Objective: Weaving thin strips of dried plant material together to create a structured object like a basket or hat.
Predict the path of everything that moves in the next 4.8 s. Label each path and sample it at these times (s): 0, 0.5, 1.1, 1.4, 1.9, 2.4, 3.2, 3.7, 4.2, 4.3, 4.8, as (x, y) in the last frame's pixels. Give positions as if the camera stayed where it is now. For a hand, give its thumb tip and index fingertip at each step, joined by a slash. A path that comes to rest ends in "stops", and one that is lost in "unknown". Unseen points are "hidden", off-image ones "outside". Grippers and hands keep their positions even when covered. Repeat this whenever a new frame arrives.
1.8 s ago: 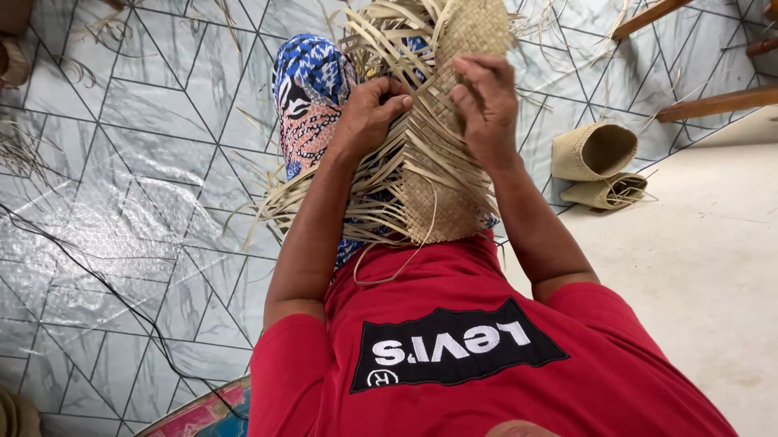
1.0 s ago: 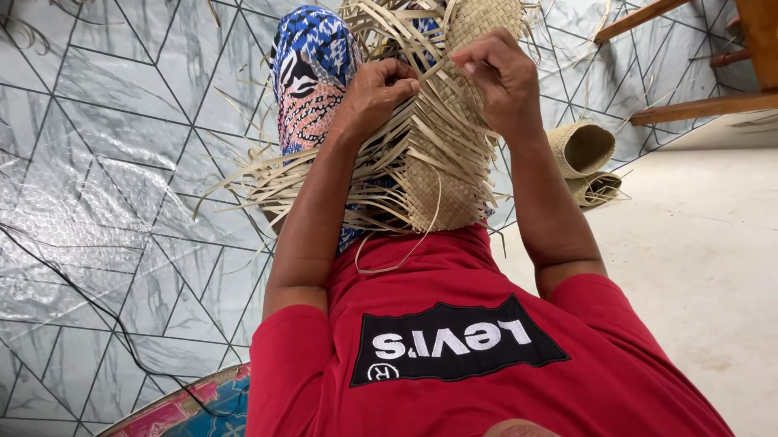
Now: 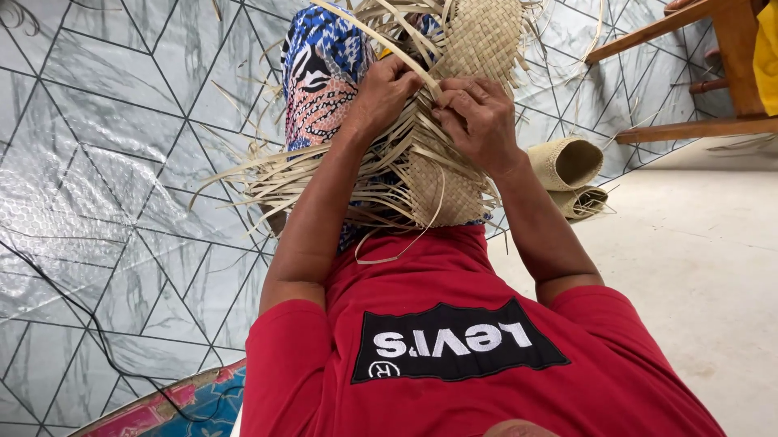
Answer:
left hand: (418, 77)/(419, 84) (422, 78)/(418, 82) (424, 81)/(426, 83) (424, 80)/(426, 83) (427, 81)/(423, 83) (427, 85)/(422, 92) (431, 75)/(428, 80) (429, 73)/(427, 78) (429, 78)/(423, 77) (429, 80)/(423, 73) (424, 72)/(424, 67)
right hand: (435, 108)/(437, 103) (437, 119)/(443, 113) (457, 90)/(456, 97) (441, 98)/(449, 101) (437, 68)/(443, 85) (427, 43)/(442, 49) (445, 102)/(455, 100) (437, 90)/(454, 92) (423, 37)/(433, 33) (424, 33)/(431, 32) (442, 67)/(453, 71)

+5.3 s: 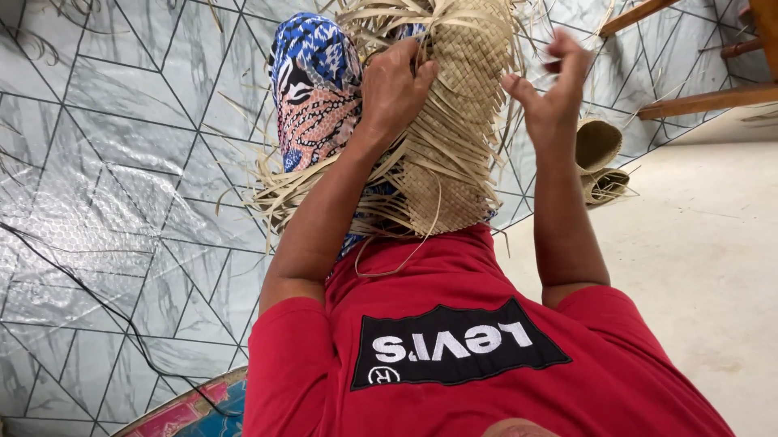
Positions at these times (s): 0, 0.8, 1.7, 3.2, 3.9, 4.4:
partly woven straw panel with loose strips: (456, 112) (439, 110) (432, 108) (448, 78) (372, 81) (349, 80)
left hand: (429, 64)/(417, 70) (401, 9)/(394, 21) (388, 81)/(374, 82) (387, 211)/(369, 205) (255, 174)/(247, 170) (192, 170)/(230, 131)
right hand: (508, 73)/(557, 40) (439, 115)/(450, 81) (453, 124)/(474, 87) outside (523, 70)/(495, 71) (489, 12)/(491, 27)

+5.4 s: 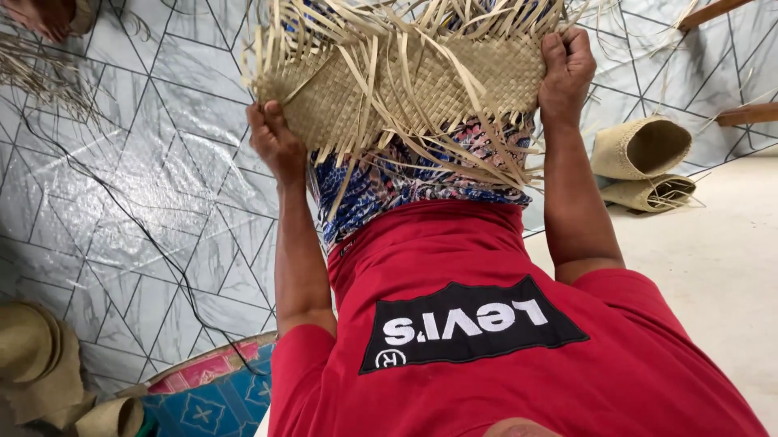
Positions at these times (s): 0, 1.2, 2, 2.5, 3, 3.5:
partly woven straw panel with loose strips: (407, 83) (391, 92) (394, 94) (401, 96) (397, 92) (400, 89)
left hand: (270, 107)/(281, 115) (301, 140)/(257, 130) (291, 152)/(280, 135) (282, 137)/(277, 149) (287, 150)/(282, 146) (274, 147)/(261, 131)
right hand: (549, 39)/(547, 54) (525, 79)/(529, 85) (533, 76)/(542, 77) (540, 81)/(544, 88) (532, 107)/(538, 95) (535, 103)/(529, 75)

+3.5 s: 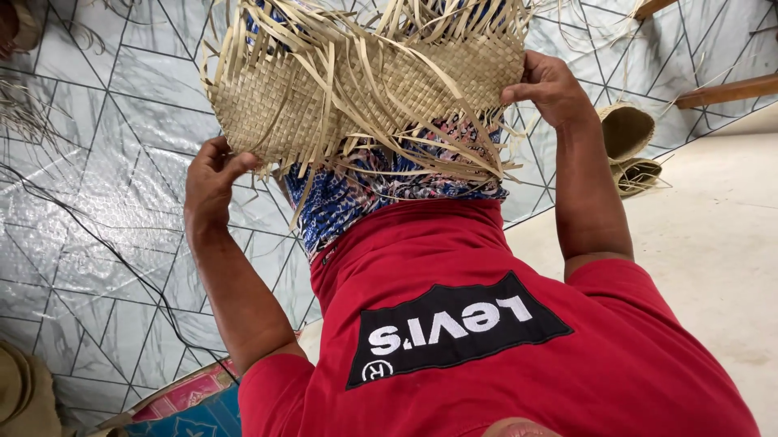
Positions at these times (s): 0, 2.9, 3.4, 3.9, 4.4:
partly woven straw panel with loose strips: (371, 87) (488, 102) (475, 108) (468, 104) (462, 108)
left hand: (246, 155)/(233, 139) (447, 119)/(437, 113) (431, 96)/(431, 98) (446, 75)/(442, 78) (434, 74)/(433, 80)
right hand: (507, 93)/(499, 65) (500, 23)/(517, 9) (454, 136)/(474, 95) (475, 101)/(472, 92) (458, 59)/(445, 48)

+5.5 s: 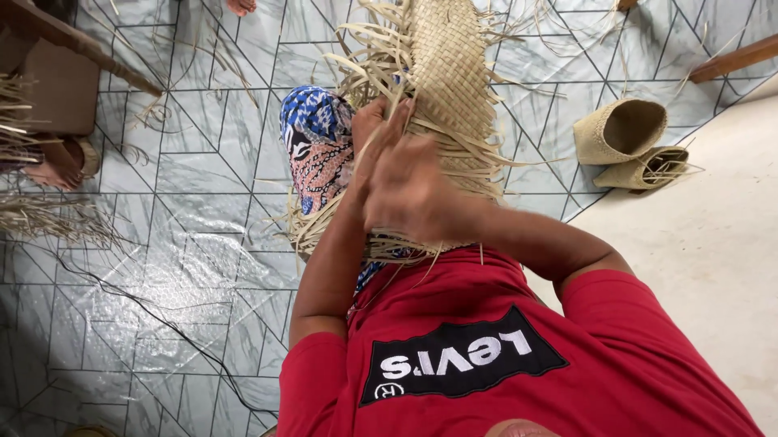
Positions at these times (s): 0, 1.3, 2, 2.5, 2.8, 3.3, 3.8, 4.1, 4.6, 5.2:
partly woven straw panel with loose strips: (450, 115) (429, 140) (432, 134) (419, 140) (418, 141) (425, 134) (422, 141) (426, 139) (428, 142) (433, 131)
left hand: (404, 101)/(408, 109) (391, 125)/(390, 114) (386, 125)/(389, 115) (384, 116)/(386, 120) (387, 112)/(387, 122) (389, 111)/(389, 118) (391, 113)/(392, 120) (391, 113)/(392, 120) (390, 111)/(390, 114) (396, 112)/(394, 115)
right hand: (360, 214)/(378, 215) (391, 97)/(393, 96) (377, 93)/(385, 89) (405, 126)/(401, 124) (406, 138)/(405, 134) (472, 116)/(482, 101) (408, 120)/(418, 110) (413, 120)/(427, 112) (401, 120)/(419, 126) (379, 79)/(393, 76)

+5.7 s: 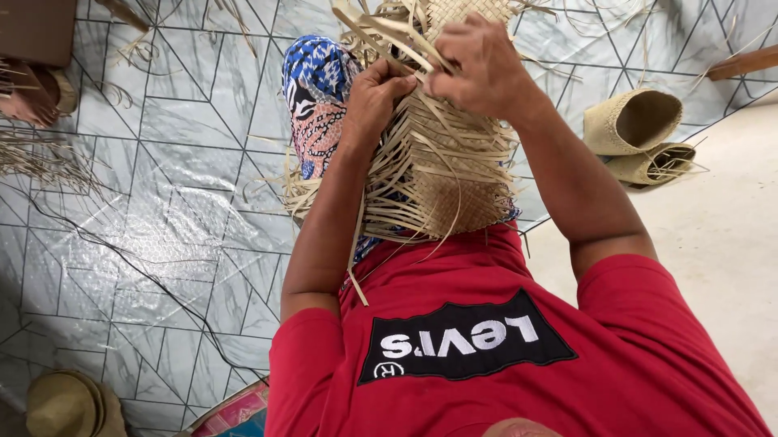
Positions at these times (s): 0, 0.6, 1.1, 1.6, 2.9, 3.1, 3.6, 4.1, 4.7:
partly woven straw panel with loose strips: (450, 117) (452, 111) (458, 115) (454, 114) (460, 108) (460, 110) (443, 107) (440, 101) (433, 109)
left hand: (407, 81)/(408, 81) (415, 75)/(414, 78) (425, 82)/(416, 89) (415, 81)/(405, 68) (419, 66)/(415, 71) (423, 63)/(414, 69) outside/(394, 8) outside (343, 187)/(344, 182)
right hand: (427, 78)/(446, 78) (451, 65)/(460, 72) (396, 48)/(409, 60) (421, 53)/(425, 49) (578, 7)/outside (579, 96)/(639, 80) (446, 88)/(448, 75) (459, 101)/(448, 80) (436, 136)/(445, 69)

